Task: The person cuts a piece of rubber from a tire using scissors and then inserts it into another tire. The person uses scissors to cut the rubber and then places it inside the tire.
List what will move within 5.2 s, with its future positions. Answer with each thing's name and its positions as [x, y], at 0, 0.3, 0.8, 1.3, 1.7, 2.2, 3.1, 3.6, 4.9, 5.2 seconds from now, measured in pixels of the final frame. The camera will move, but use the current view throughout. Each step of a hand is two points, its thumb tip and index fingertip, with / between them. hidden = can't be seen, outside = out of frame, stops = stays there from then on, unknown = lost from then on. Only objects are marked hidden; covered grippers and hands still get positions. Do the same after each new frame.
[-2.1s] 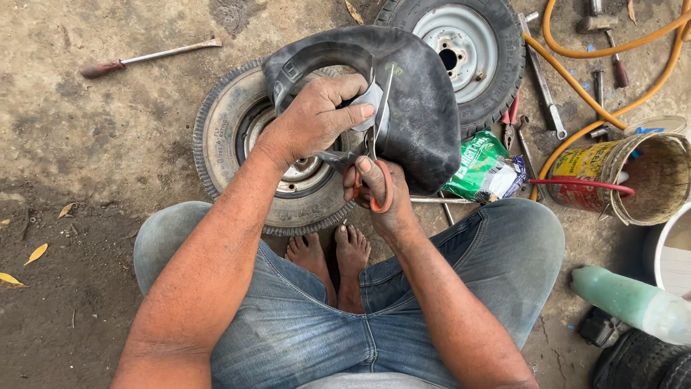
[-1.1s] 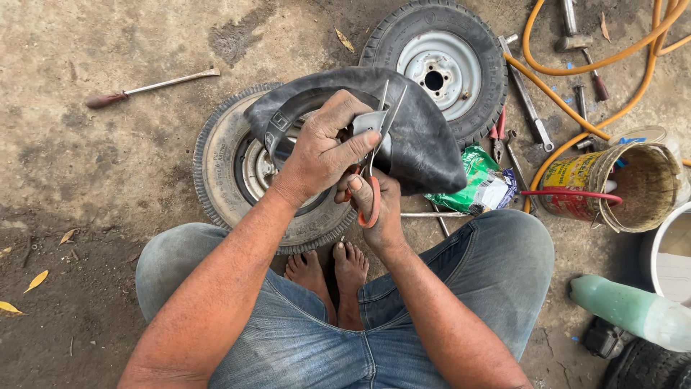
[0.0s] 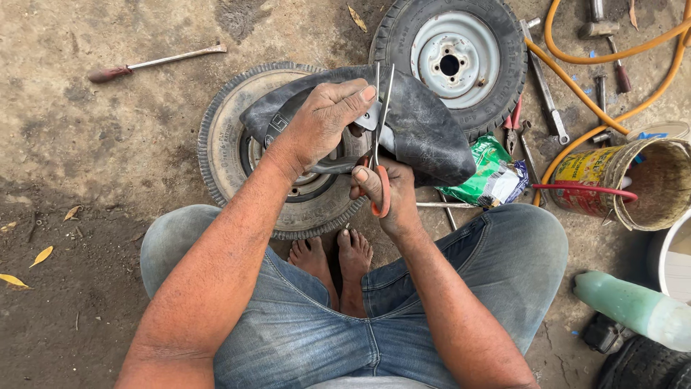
orange-handled scissors: [376, 146] [374, 148] [374, 147] [373, 147] [374, 146] [380, 147] [461, 141] [471, 143] hidden hidden
old worn black inner tube: [416, 124] [415, 124] [416, 129] [416, 127] [418, 143] [420, 151] [397, 134] [393, 128] [373, 109] [393, 115]
round rubber piece with valve stem: [367, 117] [365, 120] [363, 128] [361, 133] [361, 132] [362, 130] [344, 90] [327, 111] hidden hidden
left hand: [370, 91]/[379, 99] [372, 94]/[372, 123] [369, 106]/[380, 114] [371, 113]/[382, 128] [369, 113]/[380, 133] [372, 110]/[374, 130] [330, 72]/[348, 84] [306, 55]/[343, 76] [366, 165]/[352, 140] [399, 147]/[379, 142]
right hand: [361, 166]/[357, 174] [360, 167]/[355, 173] [361, 174]/[350, 178] [362, 174]/[350, 178] [364, 167]/[352, 186] [370, 158]/[354, 179] [436, 125]/[451, 126] [492, 114]/[511, 116] [565, 134]/[567, 132] [501, 125]/[503, 121]

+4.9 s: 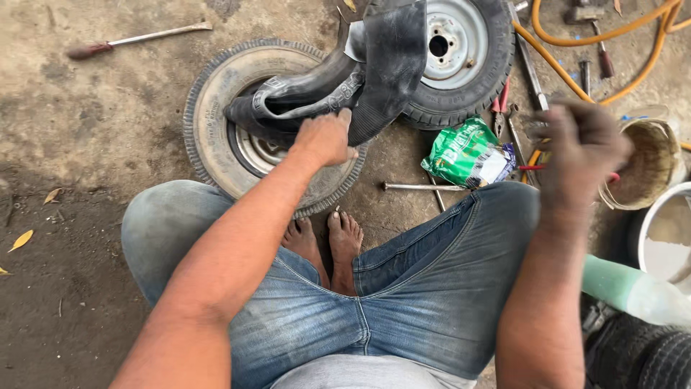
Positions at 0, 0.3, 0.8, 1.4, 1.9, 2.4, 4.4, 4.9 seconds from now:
old worn black inner tube: [362, 92] [381, 95] [338, 96] [334, 133] [272, 72] stops
green plastic tube packet: [470, 155] [470, 155] [470, 155] [470, 155] [470, 155] [475, 137] hidden [589, 147]
small white paper slip: hidden hidden hidden hidden hidden hidden [517, 249] [639, 256]
left hand: [354, 150]/[340, 124] [387, 127]/[367, 123] [303, 55]/[286, 76] [270, 75]/[255, 69] [274, 108]/[266, 98] [352, 135]/[353, 115] unknown
right hand: [550, 113]/[553, 111] [489, 106]/[490, 102] [421, 50]/[428, 46] [374, 187]/[364, 149] [498, 142]/[521, 128] [469, 137]/[477, 129] [512, 272]/[510, 277] [619, 241]/[610, 251]

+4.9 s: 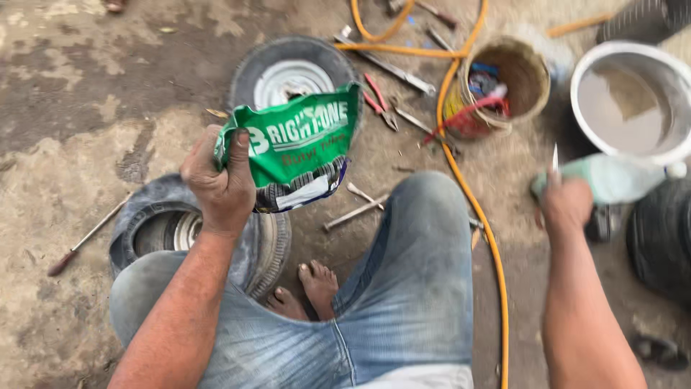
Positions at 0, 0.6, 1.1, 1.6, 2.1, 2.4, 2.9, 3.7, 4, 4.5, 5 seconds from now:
green plastic tube packet: [294, 146] [251, 143] [299, 144] [274, 148] [280, 153] [249, 172] [190, 204] outside outside hidden hidden
new inner tube with blue stripe: hidden hidden hidden [288, 182] [290, 208] [265, 223] [228, 175] [215, 146] [212, 158] [201, 185] [249, 214]
small white paper slip: [555, 160] [474, 92] hidden hidden hidden hidden hidden hidden hidden hidden hidden
left hand: [254, 130]/[247, 146] [243, 131]/[238, 139] [290, 128]/[279, 136] [247, 104]/[253, 114] [277, 124]/[286, 135] [240, 142]/[254, 145] [148, 195]/[178, 191] outside outside [159, 199]/[167, 163] [242, 210]/[272, 214]
right hand: [526, 158]/[531, 171] [463, 104]/[466, 121] [325, 159]/[333, 146] [347, 214]/[350, 207] [321, 212]/[288, 181] [292, 223]/[275, 197] [229, 195]/[229, 187] [231, 144]/[230, 110] [227, 153]/[219, 121] [238, 200]/[234, 173] [251, 150]/[263, 132]

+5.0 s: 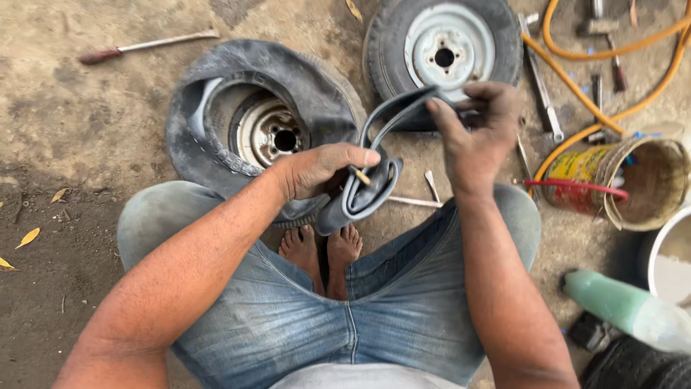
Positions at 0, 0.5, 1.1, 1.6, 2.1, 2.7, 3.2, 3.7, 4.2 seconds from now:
new inner tube with blue stripe: [373, 162] [343, 125] [361, 90] [404, 123] [376, 142] [375, 136] [372, 135] [371, 134] [381, 143]
left hand: [376, 157]/[383, 172] [330, 79]/[352, 102] [320, 66]/[293, 39] [416, 158]/[403, 138] [391, 166]/[386, 142] [387, 176]/[382, 157] [380, 170]/[377, 153] [377, 178]/[374, 161] [393, 182]/[387, 158]
right hand: [427, 102]/[454, 93] [370, 171]/[370, 152] [408, 143]/[422, 100] [395, 128]/[441, 102] [414, 132]/[434, 137] [383, 143]/[401, 157] [379, 157]/[380, 143] [380, 163]/[382, 152] [390, 163]/[389, 149]

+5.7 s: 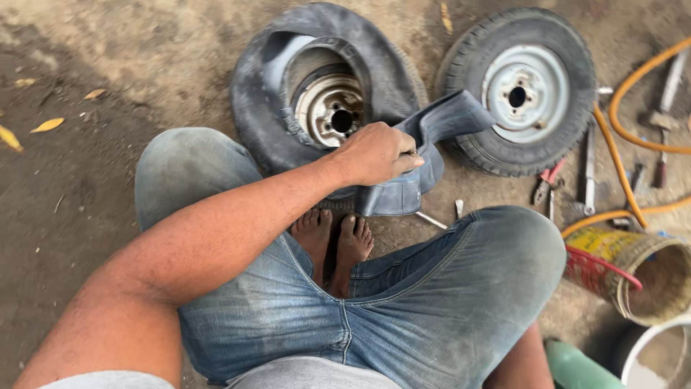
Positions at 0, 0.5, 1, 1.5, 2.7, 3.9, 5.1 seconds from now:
old worn black inner tube: [324, 65] [324, 65] [324, 65] [326, 76] [360, 120] [365, 108] [289, 158]
new inner tube with blue stripe: [421, 151] [431, 212] [498, 89] [554, 112] [565, 109] [370, 148] [345, 85]
left hand: [423, 165]/[403, 162] [500, 195]/[465, 181] [352, 159]/[337, 134] [359, 186]/[341, 152] [329, 128]/[326, 121] [311, 109]/[336, 80] [267, 48]/[260, 37]
right hand: [485, 239]/[488, 240] [550, 213]/[568, 166] [587, 81]/[552, 84] [637, 106]/[617, 69] [608, 100]/[624, 77] [298, 188]/[310, 168] [318, 169]/[330, 141]

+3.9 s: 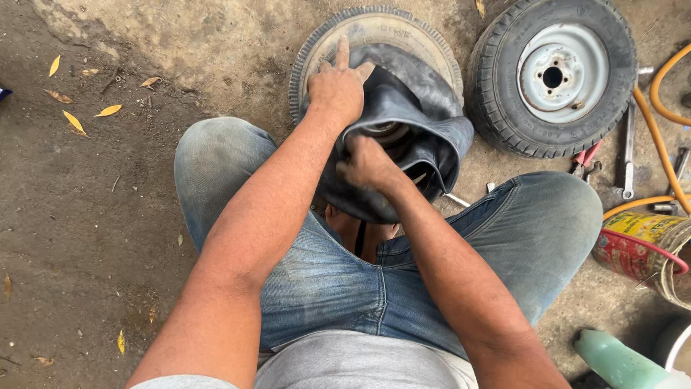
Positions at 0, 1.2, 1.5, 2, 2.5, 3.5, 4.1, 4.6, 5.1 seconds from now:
old worn black inner tube: [399, 92] [328, 138] [291, 101] [291, 101] [315, 106] [320, 145] [289, 106] [295, 100] [287, 90]
new inner tube with blue stripe: [405, 130] [383, 67] [371, 66] [370, 63] [380, 61] [362, 74] [373, 72] [378, 75] [377, 79]
left hand: [348, 92]/[372, 64] [310, 33]/[304, 22] [380, 90]/[378, 90] [393, 125]/[378, 96] [374, 95]/[375, 97] [351, 83]/[356, 84] [368, 97]/[353, 84] [370, 112]/[357, 98] [361, 148]/[353, 140]
right hand: [335, 169]/[346, 150] [354, 150]/[366, 123] [354, 145]/[353, 123] [411, 66]/[435, 66] [393, 88]/[444, 46] [361, 117]/[396, 90] [387, 98]/[395, 94] [400, 95]/[404, 90] [405, 87]/[418, 81]

